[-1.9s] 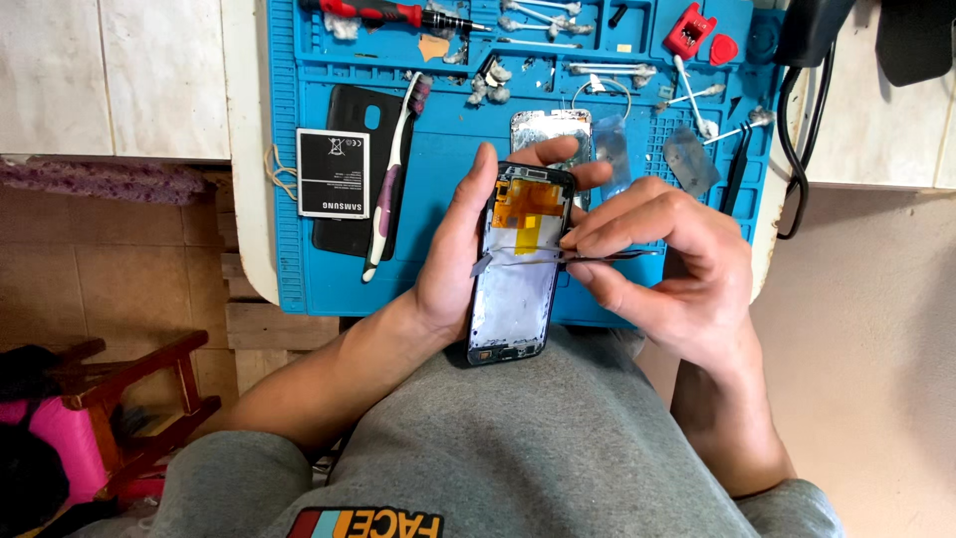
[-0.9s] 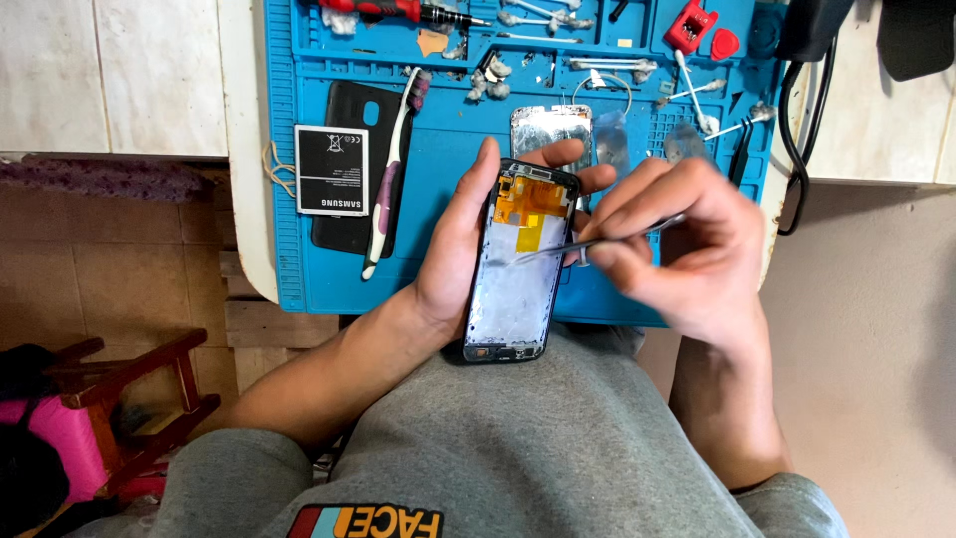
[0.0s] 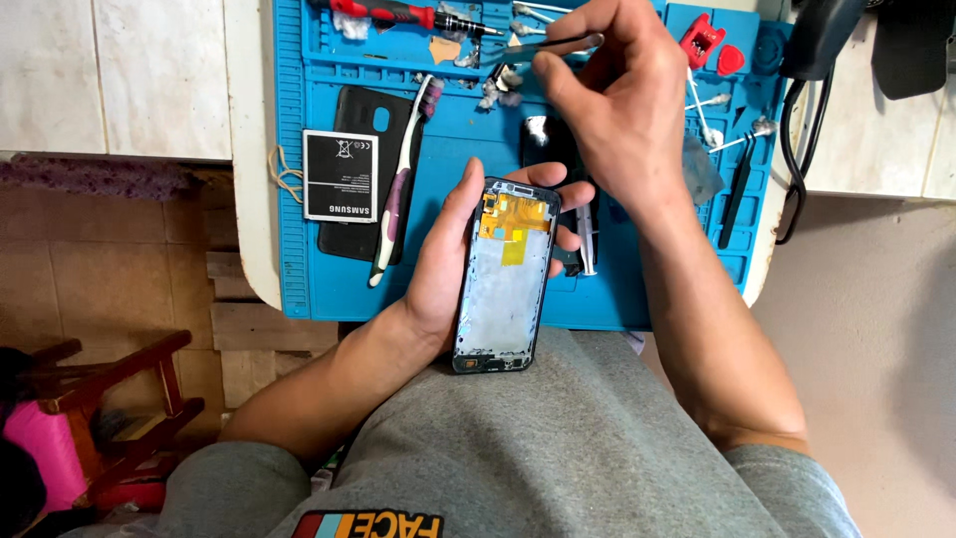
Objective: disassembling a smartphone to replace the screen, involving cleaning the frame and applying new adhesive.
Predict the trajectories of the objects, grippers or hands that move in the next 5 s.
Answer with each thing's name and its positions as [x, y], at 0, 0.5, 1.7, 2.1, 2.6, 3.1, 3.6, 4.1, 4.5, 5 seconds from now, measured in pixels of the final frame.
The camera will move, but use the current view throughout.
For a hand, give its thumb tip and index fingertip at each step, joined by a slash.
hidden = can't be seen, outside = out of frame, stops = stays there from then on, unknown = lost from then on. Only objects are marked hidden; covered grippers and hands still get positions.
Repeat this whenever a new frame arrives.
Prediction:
black smartphone frame with orange flex cable: [505, 276] [505, 271] [495, 255] [493, 257] [501, 244] [522, 255] [523, 255] [516, 248] [520, 246] [514, 242]
curved metal tweezers: [545, 49] [612, 45] [664, 164] [658, 147] [726, 199] [564, 283] [556, 285] [550, 283] [545, 280] [549, 266]
translucent blue plastic sheet: [633, 165] [633, 165] [633, 165] [638, 158] [692, 259] [537, 268] [532, 270] [545, 305] [555, 334] [549, 332]
left hand: [475, 164]/[565, 172] [466, 157]/[556, 165] [437, 150]/[525, 138] [437, 150]/[525, 141] [441, 133]/[532, 120] [465, 144]/[554, 130] [470, 150]/[548, 136] [454, 151]/[531, 134] [462, 165]/[534, 130] [462, 167]/[520, 130]
right hand: [542, 53]/[562, 41] [617, 68]/[660, 77] [618, 169]/[662, 142] [617, 163]/[644, 137] [666, 203]/[682, 198] [515, 273]/[541, 226] [514, 277]/[529, 227] [524, 291]/[525, 228] [522, 286]/[525, 228] [521, 281]/[526, 232]

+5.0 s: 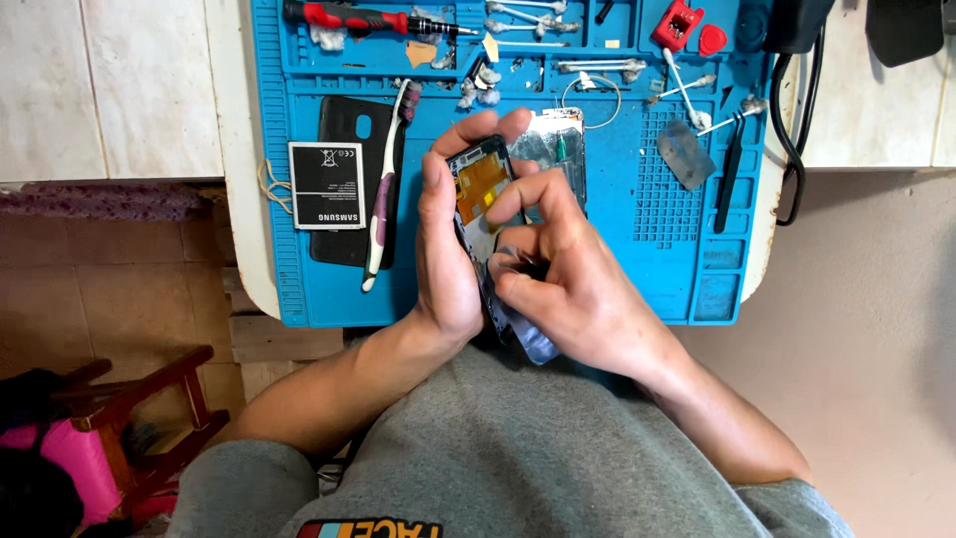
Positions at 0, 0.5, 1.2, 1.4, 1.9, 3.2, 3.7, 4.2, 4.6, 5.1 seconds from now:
black smartphone frame with orange flex cable: [490, 241] [494, 240] [506, 252] [506, 253] [507, 256] [511, 262] [511, 263] [513, 264] [523, 267] [523, 270]
curved metal tweezers: [529, 263] [531, 257] [659, 185] [681, 165] [522, 275] [532, 265] [541, 249] [537, 259] [547, 257] [551, 252]
translucent blue plastic sheet: [526, 329] [529, 323] [615, 179] stops
left hand: [430, 169]/[490, 129] [437, 171]/[493, 130] [440, 145]/[530, 127] [442, 144]/[532, 129] [443, 148]/[534, 132] [448, 155]/[540, 139] [450, 156]/[543, 140] [450, 151]/[553, 132] [465, 150]/[566, 138] [471, 158]/[569, 148]
right hand: [503, 279]/[502, 230] [497, 263]/[511, 223] [599, 187]/[631, 163] [668, 166]/[666, 154] [516, 283]/[532, 262] [510, 280]/[531, 255] [522, 266]/[536, 228] [517, 275]/[534, 250] [517, 271]/[540, 251] [520, 267]/[529, 244]

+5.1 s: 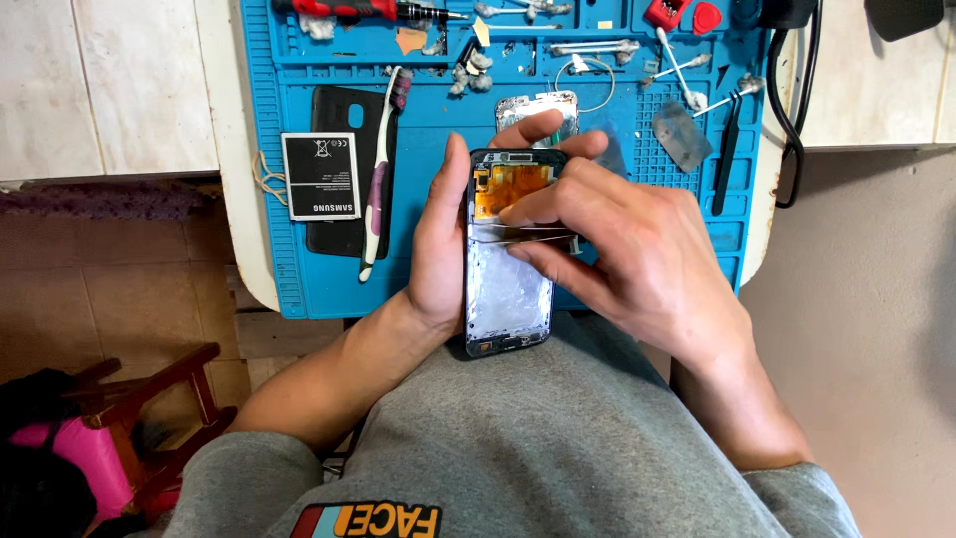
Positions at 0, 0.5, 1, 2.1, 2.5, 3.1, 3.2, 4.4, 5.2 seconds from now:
curved metal tweezers: [541, 233] [544, 237] [546, 240] [550, 241] [545, 242] [544, 258] [534, 265] [555, 232] [547, 292]
left hand: [459, 140]/[557, 127] [466, 142]/[564, 126] [464, 138]/[557, 126] [459, 134]/[549, 121] [461, 132]/[551, 122] [461, 136]/[548, 124] [466, 136]/[547, 125] [458, 132]/[551, 116] [448, 122]/[541, 115]
right hand: [510, 248]/[518, 226] [517, 250]/[522, 228] [523, 243]/[535, 233] [525, 245]/[543, 231] [519, 244]/[534, 238] [527, 265]/[546, 248] [522, 270]/[533, 254] [549, 250]/[558, 210] [524, 298]/[538, 276]

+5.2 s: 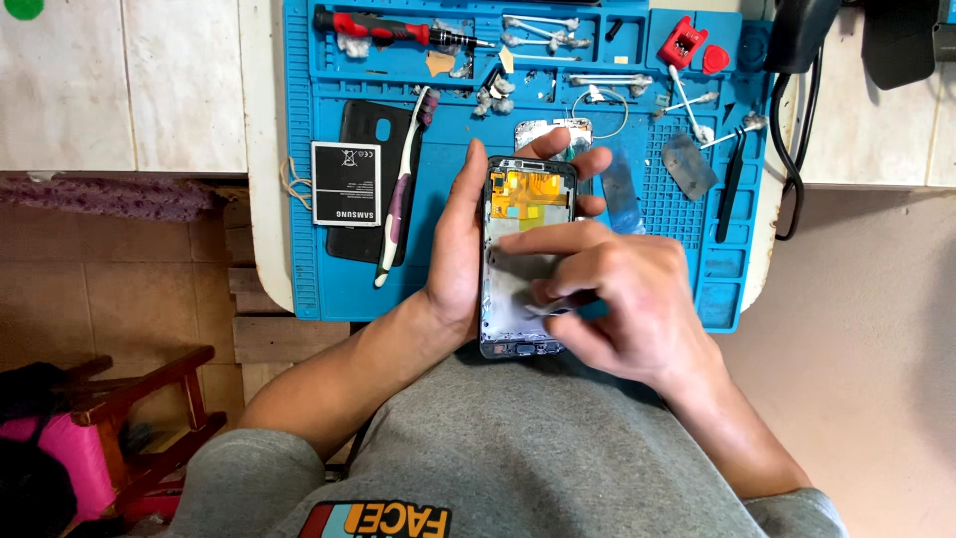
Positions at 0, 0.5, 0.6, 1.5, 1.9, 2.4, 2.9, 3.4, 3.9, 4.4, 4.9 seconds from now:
curved metal tweezers: [565, 303] [567, 302] [565, 299] [630, 261] [583, 264] [549, 259] [548, 257] [546, 248] [550, 246] [548, 260] [547, 260]
right hand: [544, 307]/[556, 288] [566, 291]/[537, 273] [560, 291]/[536, 275] [604, 246]/[611, 243] [553, 277]/[573, 221] [529, 267]/[561, 243] [520, 268]/[552, 246] [519, 257]/[551, 238] [522, 251]/[554, 239] [516, 269]/[547, 247] [514, 266]/[548, 250]

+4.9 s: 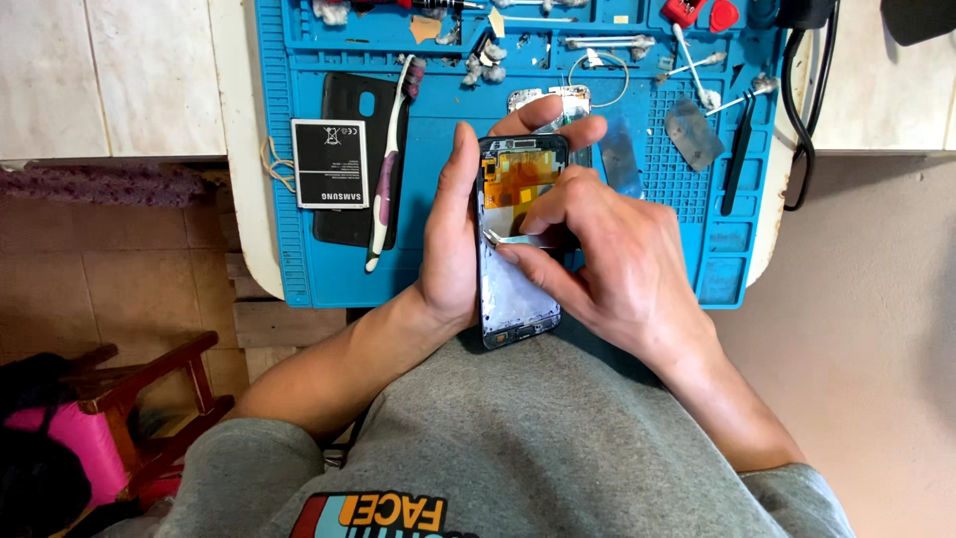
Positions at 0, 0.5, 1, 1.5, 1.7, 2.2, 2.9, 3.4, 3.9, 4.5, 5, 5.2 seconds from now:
black smartphone frame with orange flex cable: [523, 242] [525, 241] [524, 240] [526, 242] [526, 243] [526, 245] [528, 245] [524, 240] [482, 207] [464, 202] stops
curved metal tweezers: [541, 241] [540, 236] [541, 234] [541, 235] [546, 236] [544, 238] [539, 237] [552, 237] [554, 223] [527, 264] [530, 262] [548, 251]
left hand: [463, 130]/[556, 110] [470, 127]/[560, 119] [469, 123]/[562, 111] [472, 128]/[560, 120] [473, 129]/[561, 118] [473, 130]/[564, 120] [476, 132]/[563, 122] [467, 127]/[556, 112] [384, 161]/[465, 87] [364, 191]/[439, 90] [378, 183]/[451, 87] [366, 164]/[449, 86]
right hand: [506, 248]/[541, 231] [501, 247]/[539, 226] [508, 242]/[543, 224] [504, 243]/[539, 225] [512, 244]/[546, 226] [507, 246]/[545, 229] [509, 251]/[542, 233] [512, 246]/[543, 229] [545, 239]/[530, 200] [504, 272]/[527, 260] [500, 267]/[523, 259] [512, 255]/[530, 248]

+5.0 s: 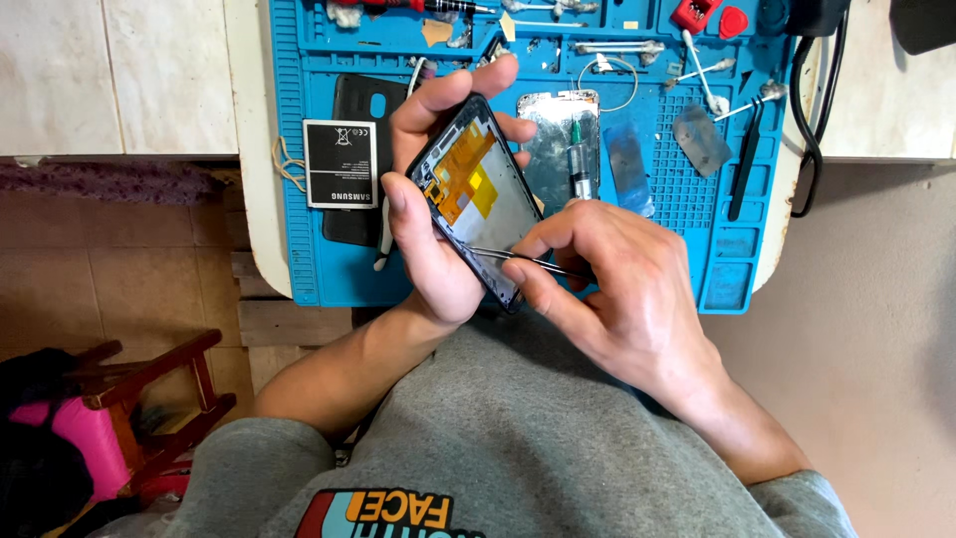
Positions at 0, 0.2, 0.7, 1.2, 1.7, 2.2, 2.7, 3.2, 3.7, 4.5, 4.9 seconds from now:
black smartphone frame with orange flex cable: [480, 202] [476, 203] [423, 225] [418, 221] [424, 222] [473, 241] [500, 241] [508, 238] [515, 238] [515, 238] [490, 241]
curved metal tweezers: [538, 263] [556, 252] [498, 58] [513, 51] [509, 45] [599, 97] [540, 251] [540, 268] [541, 261] [557, 245] [640, 178]
left hand: [391, 182]/[464, 88] [378, 163]/[461, 87] [322, 183]/[399, 117] [321, 185]/[394, 117] [332, 180]/[406, 118] [400, 139]/[492, 118] [433, 128]/[530, 110] [445, 124]/[538, 114] [458, 124]/[548, 121] [462, 122]/[544, 116] [429, 132]/[517, 119]
right hand: [508, 267]/[531, 260] [520, 256]/[538, 249] [500, 59]/[520, 53] [499, 54]/[523, 37] [494, 50]/[515, 31] [575, 117]/[604, 108] [532, 269]/[541, 241] [526, 282]/[535, 255] [541, 276]/[541, 257] [568, 261]/[575, 240] [635, 196]/[657, 195]

